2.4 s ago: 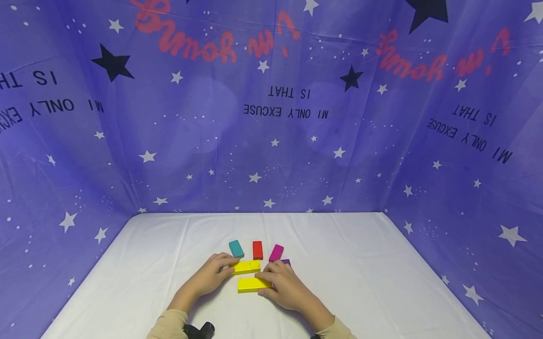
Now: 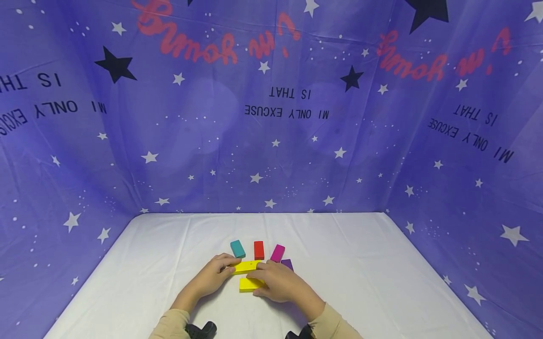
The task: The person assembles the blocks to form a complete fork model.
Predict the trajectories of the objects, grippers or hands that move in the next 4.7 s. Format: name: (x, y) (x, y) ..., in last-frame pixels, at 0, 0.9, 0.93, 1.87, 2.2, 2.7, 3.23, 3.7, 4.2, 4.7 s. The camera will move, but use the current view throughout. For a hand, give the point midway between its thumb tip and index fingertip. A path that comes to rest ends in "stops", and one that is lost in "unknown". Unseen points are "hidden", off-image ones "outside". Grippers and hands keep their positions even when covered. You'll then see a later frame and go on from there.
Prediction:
yellow rectangular block: (255, 284) (261, 282) (261, 282) (260, 283) (261, 284) (261, 285) (263, 289) (265, 292) (261, 290) (259, 287)
right hand: (248, 289) (258, 286) (259, 286) (259, 286) (259, 291) (259, 286) (255, 290) (254, 296) (252, 294) (250, 293)

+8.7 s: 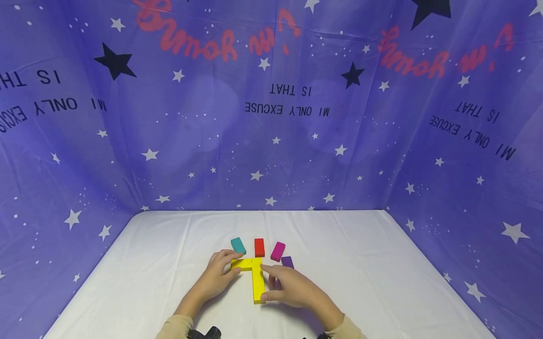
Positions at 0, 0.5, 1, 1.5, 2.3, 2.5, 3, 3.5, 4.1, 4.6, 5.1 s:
dark purple rectangular block: (288, 264) (288, 264) (288, 264) (288, 264) (288, 267) (288, 267) (289, 268) (289, 268) (289, 271) (282, 283) (271, 298)
left hand: (241, 263) (253, 271) (254, 275) stops
right hand: (259, 284) (286, 260) (290, 263) (290, 264) (288, 266) (287, 267) (286, 269) (287, 270) (286, 273) (278, 287) (268, 300)

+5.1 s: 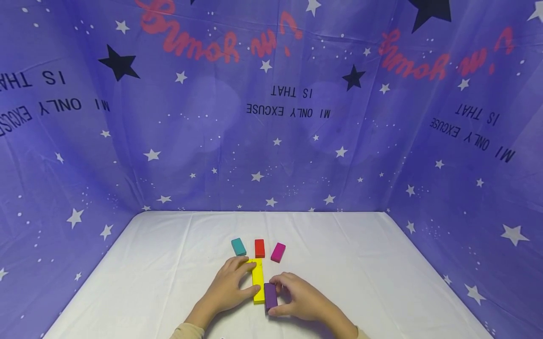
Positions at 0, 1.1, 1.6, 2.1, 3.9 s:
dark purple rectangular block: (271, 298) (265, 314) stops
right hand: (268, 300) (262, 316) (262, 320) stops

